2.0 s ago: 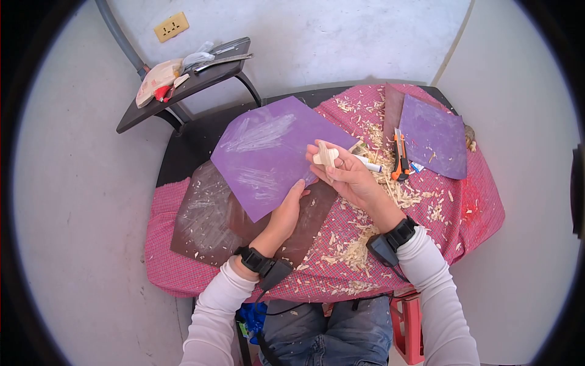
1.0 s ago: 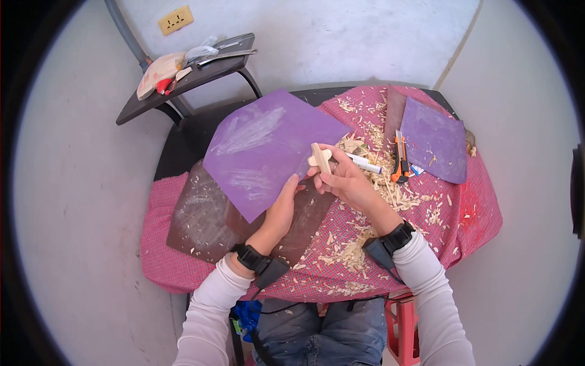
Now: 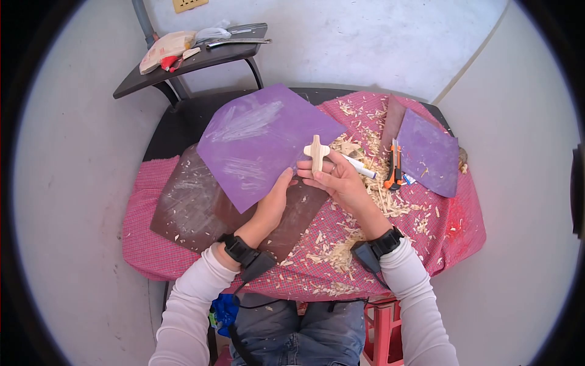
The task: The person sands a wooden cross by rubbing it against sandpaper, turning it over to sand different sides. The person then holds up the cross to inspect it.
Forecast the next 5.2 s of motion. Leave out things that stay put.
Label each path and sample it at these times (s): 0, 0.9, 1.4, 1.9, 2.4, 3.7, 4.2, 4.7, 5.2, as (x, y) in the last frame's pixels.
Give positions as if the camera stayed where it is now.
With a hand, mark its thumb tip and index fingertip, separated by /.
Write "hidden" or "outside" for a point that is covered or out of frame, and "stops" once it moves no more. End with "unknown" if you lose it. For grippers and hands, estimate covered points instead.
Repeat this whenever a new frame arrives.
small wooden cross: (316, 152) (334, 154) (323, 165) (321, 165) (324, 163) (322, 164) (320, 165) (311, 174) (313, 173)
large purple sandpaper sheet: (257, 145) (263, 143) (256, 155) (250, 152) (259, 149) (243, 175) stops
right hand: (316, 171)/(312, 147) (333, 155)/(330, 150) (321, 163)/(319, 160) (318, 166)/(317, 158) (319, 167)/(323, 159) (314, 169)/(316, 167) (310, 170)/(315, 169) (307, 177)/(314, 180) (305, 177)/(312, 181)

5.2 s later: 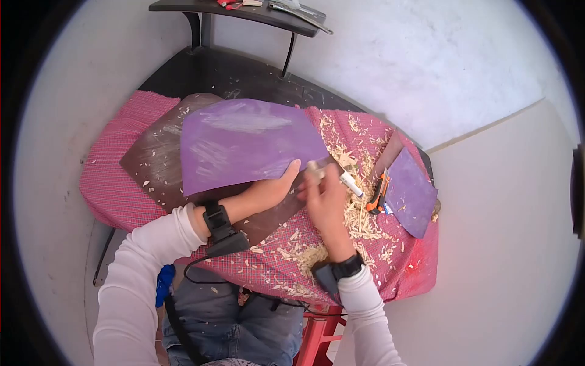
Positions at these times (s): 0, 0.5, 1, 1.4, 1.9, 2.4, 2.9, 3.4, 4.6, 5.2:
small wooden cross: (316, 170) (330, 162) (327, 162) (325, 165) (329, 161) (306, 176) (325, 165) (341, 159) (334, 161) (330, 162)
large purple sandpaper sheet: (245, 145) (245, 143) (245, 140) (246, 138) (244, 139) (247, 140) (246, 137) (247, 133) (248, 137) (254, 137)
left hand: (297, 161)/(299, 162) (299, 166)/(299, 163) (296, 160)/(300, 157) (299, 159)/(301, 155) (296, 159)/(297, 156) (295, 160)/(298, 157) (296, 159)/(299, 154) (291, 154)/(293, 151) stops
right hand: (309, 171)/(312, 177) (325, 163)/(329, 172) (322, 166)/(325, 170) (316, 169)/(320, 173) (320, 166)/(325, 174) (301, 177)/(308, 181) (318, 166)/(322, 173) (341, 161)/(335, 162) (328, 165)/(334, 169) (322, 169)/(328, 175)

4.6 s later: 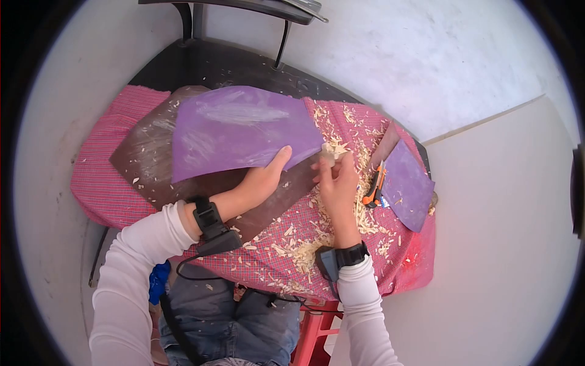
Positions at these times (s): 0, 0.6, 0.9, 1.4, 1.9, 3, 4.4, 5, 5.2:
small wooden cross: (329, 154) (325, 154) (327, 154) (325, 154) (297, 165) (336, 151) (339, 161) (331, 168) (322, 167)
left hand: (285, 149)/(288, 147) (283, 145)/(288, 144) (285, 149)/(287, 142) (284, 146)/(285, 141) (285, 148)/(285, 142) (277, 146)/(278, 143) stops
right hand: (323, 158)/(329, 162) (317, 162)/(323, 168) (320, 158)/(328, 167) (319, 156)/(328, 165) (298, 169)/(308, 174) (338, 154)/(334, 155) (330, 161)/(331, 154) (341, 156)/(327, 154) (335, 156)/(318, 153)

